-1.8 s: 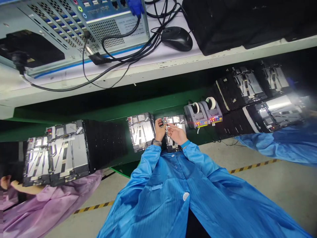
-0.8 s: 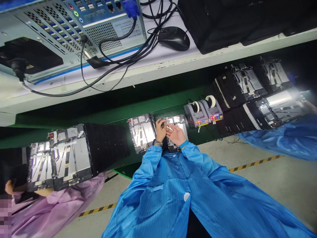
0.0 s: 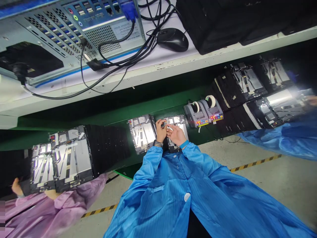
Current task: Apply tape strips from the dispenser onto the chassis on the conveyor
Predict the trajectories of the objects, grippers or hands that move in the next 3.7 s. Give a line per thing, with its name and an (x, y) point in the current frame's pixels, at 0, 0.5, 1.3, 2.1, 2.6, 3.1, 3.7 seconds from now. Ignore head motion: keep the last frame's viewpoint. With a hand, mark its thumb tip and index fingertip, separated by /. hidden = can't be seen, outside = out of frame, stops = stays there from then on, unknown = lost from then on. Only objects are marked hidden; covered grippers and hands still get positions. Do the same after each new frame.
silver and black chassis: (175, 133) (175, 133) (175, 133) (174, 132) (142, 135) stops
left hand: (166, 125)/(167, 121) (166, 125)/(167, 122) (167, 124)/(168, 122) (170, 137)/(161, 129) unknown
right hand: (173, 126)/(168, 125) (173, 125)/(168, 125) (171, 130)/(168, 125) (182, 139)/(185, 129) (149, 142)/(151, 130) (196, 133)/(194, 133) (202, 127)/(201, 130)

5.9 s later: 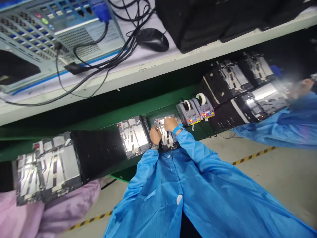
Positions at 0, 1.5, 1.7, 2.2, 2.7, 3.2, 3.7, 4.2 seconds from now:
left hand: (159, 129)/(157, 126) (170, 140)/(168, 131) (171, 140)/(169, 131) (171, 140)/(169, 131) stops

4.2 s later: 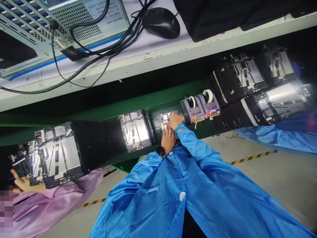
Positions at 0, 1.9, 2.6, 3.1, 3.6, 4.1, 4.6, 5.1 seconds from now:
white tape strip: (211, 118) (216, 119) (185, 100) (179, 97) (173, 106) (174, 100) (179, 100) (161, 116)
right hand: (165, 122)/(172, 118) (211, 117)/(214, 120) (181, 114)/(185, 102) (179, 112)/(177, 101) (179, 116)/(174, 107) (177, 116)/(175, 102) (178, 109)/(178, 102) (165, 120)/(159, 114)

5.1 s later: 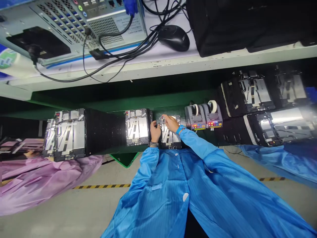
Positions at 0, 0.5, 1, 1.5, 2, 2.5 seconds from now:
right hand: (166, 123)/(161, 116) (166, 121)/(159, 115) (166, 127)/(164, 121) stops

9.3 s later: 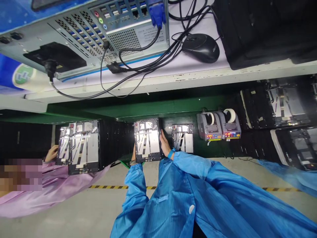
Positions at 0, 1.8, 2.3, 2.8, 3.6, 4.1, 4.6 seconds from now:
silver and black chassis: (148, 139) hidden (137, 141) stops
yellowish tape strip: (209, 143) (209, 143) (211, 143) (180, 135) (176, 134) (178, 134) (180, 135)
right hand: (161, 135)/(162, 129) (186, 149)/(182, 150) (212, 141)/(210, 141) (182, 137)/(182, 139) (178, 135)/(179, 136) (181, 136)/(182, 136) unknown

